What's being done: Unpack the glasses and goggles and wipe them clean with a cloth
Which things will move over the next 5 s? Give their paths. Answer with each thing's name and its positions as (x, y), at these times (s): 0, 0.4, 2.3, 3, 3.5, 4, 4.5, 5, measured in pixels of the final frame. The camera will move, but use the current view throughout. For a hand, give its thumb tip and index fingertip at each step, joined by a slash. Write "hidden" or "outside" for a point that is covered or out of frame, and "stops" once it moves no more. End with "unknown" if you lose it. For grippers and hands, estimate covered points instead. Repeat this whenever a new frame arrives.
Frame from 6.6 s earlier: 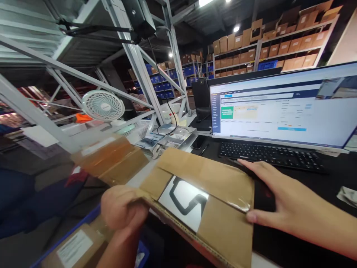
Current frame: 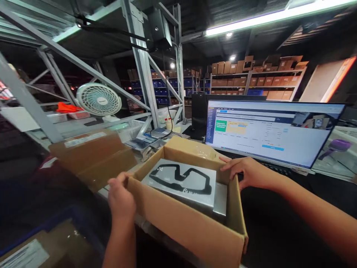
brown cardboard shipping box: (187, 208) (179, 212) (183, 214) (157, 199) (85, 177) (162, 145) stops
silver glasses box (printed lid): (181, 182) (181, 182) (181, 182) (181, 182) (181, 182) (181, 182) (285, 200) (268, 196)
silver glasses box: (221, 201) (221, 201) (188, 203) (190, 156) (183, 164) (178, 170) (175, 174) (175, 174)
left hand: (114, 181)/(136, 178) (145, 200)/(137, 183) (167, 224)/(165, 231) (146, 209)/(134, 233) (114, 170)/(104, 185) (182, 188)/(166, 172) (183, 193)/(168, 177) (216, 219)/(199, 179)
right hand: (233, 192)/(234, 188) (208, 195)/(193, 177) (210, 229)/(191, 193) (195, 159)/(195, 120) unknown

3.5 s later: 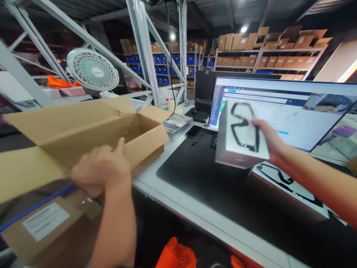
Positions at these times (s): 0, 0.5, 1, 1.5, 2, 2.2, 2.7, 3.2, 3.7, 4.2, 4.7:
brown cardboard shipping box: (92, 149) (166, 123) stops
silver glasses box (printed lid): (290, 192) (290, 192) (281, 177) (260, 169) (267, 186) (262, 177) (258, 164) (257, 171) (260, 179) (261, 176) (261, 179)
silver glasses box: (189, 141) (182, 147) (177, 152) stops
left hand: (120, 144)/(112, 157) (188, 163)/(172, 148) (187, 169)/(173, 154) (218, 190)/(203, 156) (245, 201)/(246, 161) (239, 182)/(234, 154) (221, 155)/(223, 156) (224, 163)/(223, 160) (232, 177)/(224, 164) (234, 175)/(223, 159) (233, 179)/(225, 160)

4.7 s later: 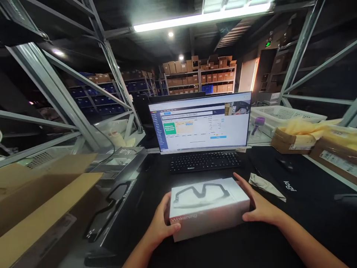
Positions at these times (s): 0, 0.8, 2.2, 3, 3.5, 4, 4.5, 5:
silver glasses box (printed lid): (208, 206) (192, 239) (147, 207) (150, 189) (154, 201) (151, 196) (146, 199) (146, 199)
silver inner box tray: hidden (248, 223) (233, 198) (219, 220) (211, 252) (197, 261) (200, 258) (202, 243)
white paper slip: hidden hidden hidden hidden (210, 203) (210, 203) (213, 207) (205, 250)
left hand: (179, 224)/(177, 192) outside/(159, 214) (129, 224)/(109, 190) (154, 185)/(141, 166) (146, 214)/(141, 188) (160, 200)/(130, 185) outside outside
right hand: (250, 218)/(233, 174) (257, 245)/(234, 198) (252, 211)/(246, 182) (253, 241)/(244, 236) outside outside (212, 192)/(208, 194) (235, 234)/(229, 254)

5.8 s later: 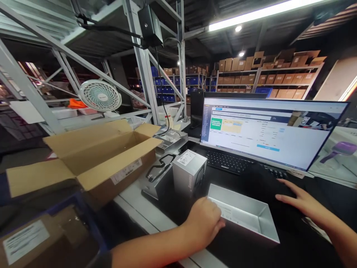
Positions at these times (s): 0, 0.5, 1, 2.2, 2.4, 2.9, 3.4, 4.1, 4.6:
silver inner box tray: (243, 214) (240, 179) (260, 178) stops
black zippered glasses case: (267, 184) (285, 183) (242, 205) (231, 196) (232, 195) (230, 192) (258, 214) (246, 197) (248, 203)
left hand: (223, 227)/(216, 221) (235, 189)/(237, 186) (236, 194)/(234, 185) (212, 167)/(226, 173) (211, 167)/(224, 170) (213, 169)/(225, 172) (244, 231)/(249, 190) (243, 210)/(235, 175) (245, 216)/(240, 183)
right hand: (275, 191)/(273, 180) (301, 186)/(293, 185) (249, 198)/(239, 206) (275, 239)/(263, 241) (278, 209)/(283, 234) (264, 229)/(276, 239) (284, 207)/(273, 180) (280, 202)/(276, 183) (278, 213)/(286, 235)

